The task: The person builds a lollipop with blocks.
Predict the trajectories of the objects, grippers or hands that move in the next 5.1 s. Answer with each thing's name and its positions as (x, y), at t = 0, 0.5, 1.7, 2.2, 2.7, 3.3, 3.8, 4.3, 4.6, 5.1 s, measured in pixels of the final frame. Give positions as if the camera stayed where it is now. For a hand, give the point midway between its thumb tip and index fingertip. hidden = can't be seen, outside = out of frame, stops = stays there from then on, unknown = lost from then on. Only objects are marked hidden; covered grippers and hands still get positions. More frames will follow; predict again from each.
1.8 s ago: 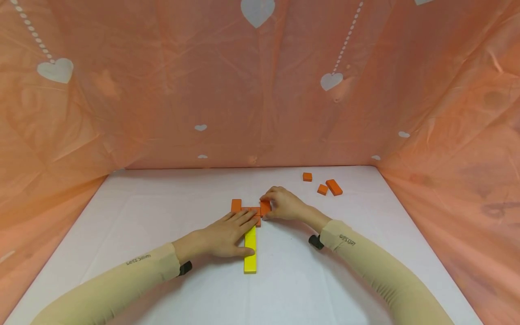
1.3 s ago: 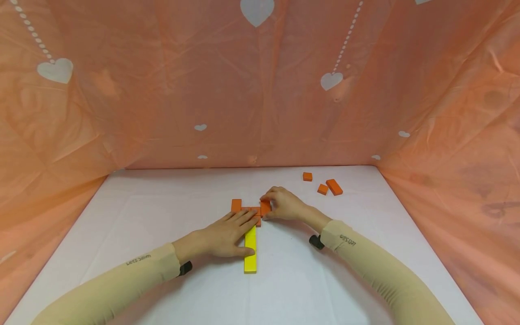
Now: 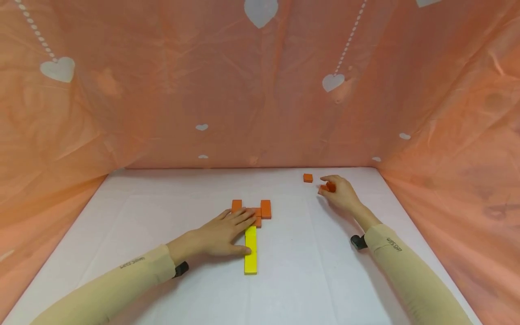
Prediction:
small orange square block: (323, 189) (323, 190) (275, 184) (254, 194) (248, 201) stops
right hand: (318, 185) (319, 190) (272, 184) (250, 193) (243, 201) (245, 200) (244, 202) (243, 202) (249, 193) (291, 173)

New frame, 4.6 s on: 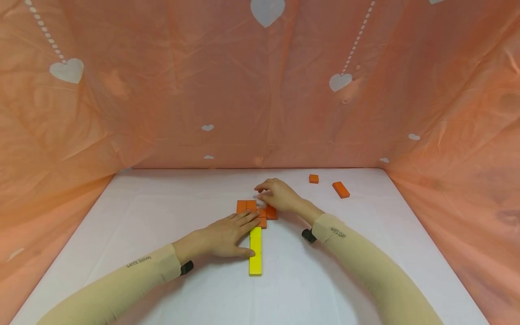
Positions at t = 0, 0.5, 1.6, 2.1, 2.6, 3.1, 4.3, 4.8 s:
small orange square block: (314, 179) (314, 179) (308, 179) (288, 181) (269, 192) (262, 198) (262, 204) (262, 205)
right hand: (254, 194) (297, 174) (306, 179) (286, 182) (267, 192) (259, 199) (259, 201) (262, 196)

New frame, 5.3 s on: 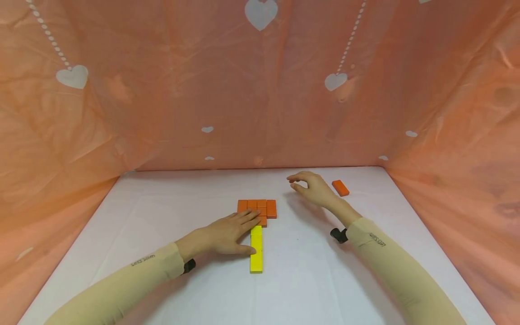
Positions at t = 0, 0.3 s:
right hand: (287, 182) (317, 178)

